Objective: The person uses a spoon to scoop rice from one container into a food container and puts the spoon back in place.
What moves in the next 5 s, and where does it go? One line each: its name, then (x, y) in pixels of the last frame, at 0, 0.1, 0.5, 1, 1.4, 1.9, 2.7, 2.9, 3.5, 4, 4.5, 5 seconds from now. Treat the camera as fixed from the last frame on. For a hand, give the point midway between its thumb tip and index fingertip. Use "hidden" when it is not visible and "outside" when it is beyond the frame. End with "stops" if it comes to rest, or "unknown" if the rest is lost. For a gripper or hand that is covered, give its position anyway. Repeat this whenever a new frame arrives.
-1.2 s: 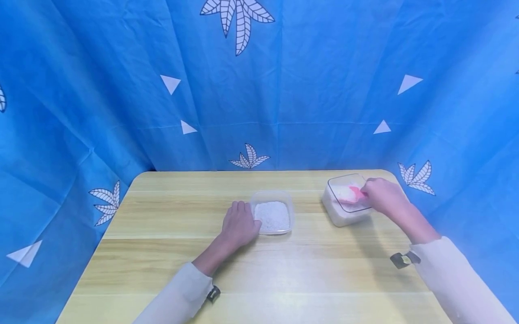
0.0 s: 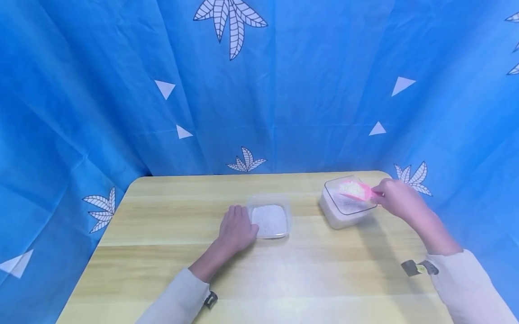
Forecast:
pink plastic scoop: (357, 191) (357, 190) (354, 188) (343, 186) (325, 187) (305, 191) (288, 195) (286, 196) (283, 196) (280, 196) (283, 197) (293, 192)
right hand: (370, 198) (370, 198) (369, 196) (356, 191) (337, 191) (318, 194) (302, 197) (303, 195) (297, 191) (293, 187) (295, 187) (309, 183)

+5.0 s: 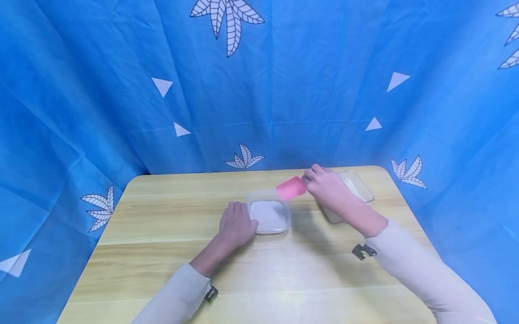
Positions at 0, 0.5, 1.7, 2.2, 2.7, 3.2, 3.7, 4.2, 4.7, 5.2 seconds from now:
pink plastic scoop: (292, 188) (309, 183) (358, 182) (361, 187) (356, 194) (354, 197) (351, 197) stops
right hand: (308, 179) (325, 173) (373, 179) (369, 185) (365, 188) (363, 192) (357, 194) (350, 196) (351, 194) (358, 195)

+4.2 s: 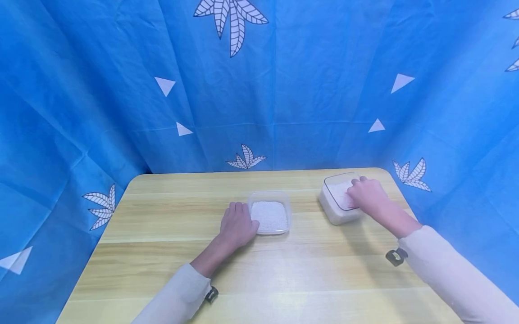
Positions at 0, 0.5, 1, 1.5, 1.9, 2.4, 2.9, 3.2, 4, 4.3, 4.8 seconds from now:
pink plastic scoop: (350, 198) (351, 198) (350, 198) (348, 196) (347, 193) (349, 192) (350, 192) (351, 191) (353, 189) (351, 185) (341, 180)
right hand: (352, 198) (353, 196) (360, 197) (357, 197) (356, 195) (359, 195) (361, 195) (363, 195) (366, 194) (365, 191) (354, 184)

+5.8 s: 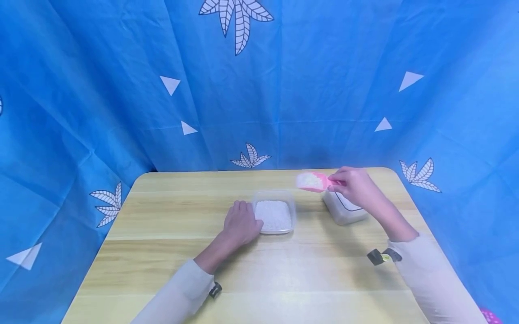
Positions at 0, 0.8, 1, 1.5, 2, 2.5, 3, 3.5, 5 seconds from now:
pink plastic scoop: (313, 182) (303, 188) (302, 188) (302, 190) (300, 191) (301, 192) (297, 193) (297, 192) (313, 180)
right hand: (327, 184) (316, 190) (315, 190) (315, 190) (314, 190) (313, 192) (310, 191) (313, 188) (328, 174)

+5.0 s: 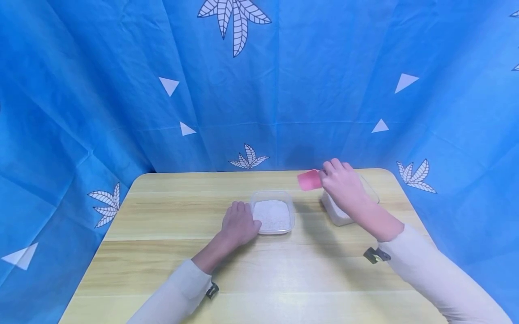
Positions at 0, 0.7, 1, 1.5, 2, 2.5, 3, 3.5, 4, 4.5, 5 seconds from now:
pink plastic scoop: (311, 180) (338, 175) (346, 176) (352, 180) (348, 182) (342, 187) (339, 189) (340, 190) (341, 191) stops
right hand: (325, 174) (357, 171) (363, 171) (368, 173) (360, 173) (353, 181) (346, 190) (346, 194) (346, 194) (348, 191) (352, 190)

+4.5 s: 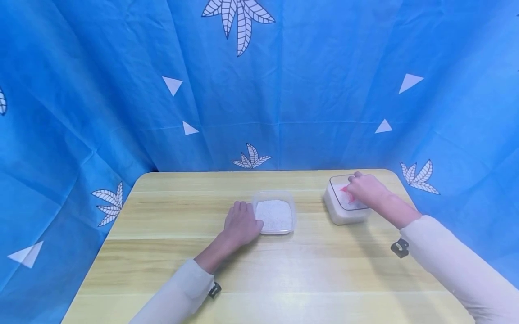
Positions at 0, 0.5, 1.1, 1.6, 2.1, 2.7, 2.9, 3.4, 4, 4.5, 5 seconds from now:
pink plastic scoop: (346, 193) (346, 195) (346, 194) (347, 194) (347, 194) (350, 193) (350, 193) (352, 192) (354, 191) (355, 186) (349, 183)
right hand: (351, 191) (355, 190) (358, 192) (358, 193) (361, 193) (362, 193) (362, 194) (366, 194) (369, 194) (370, 190) (364, 185)

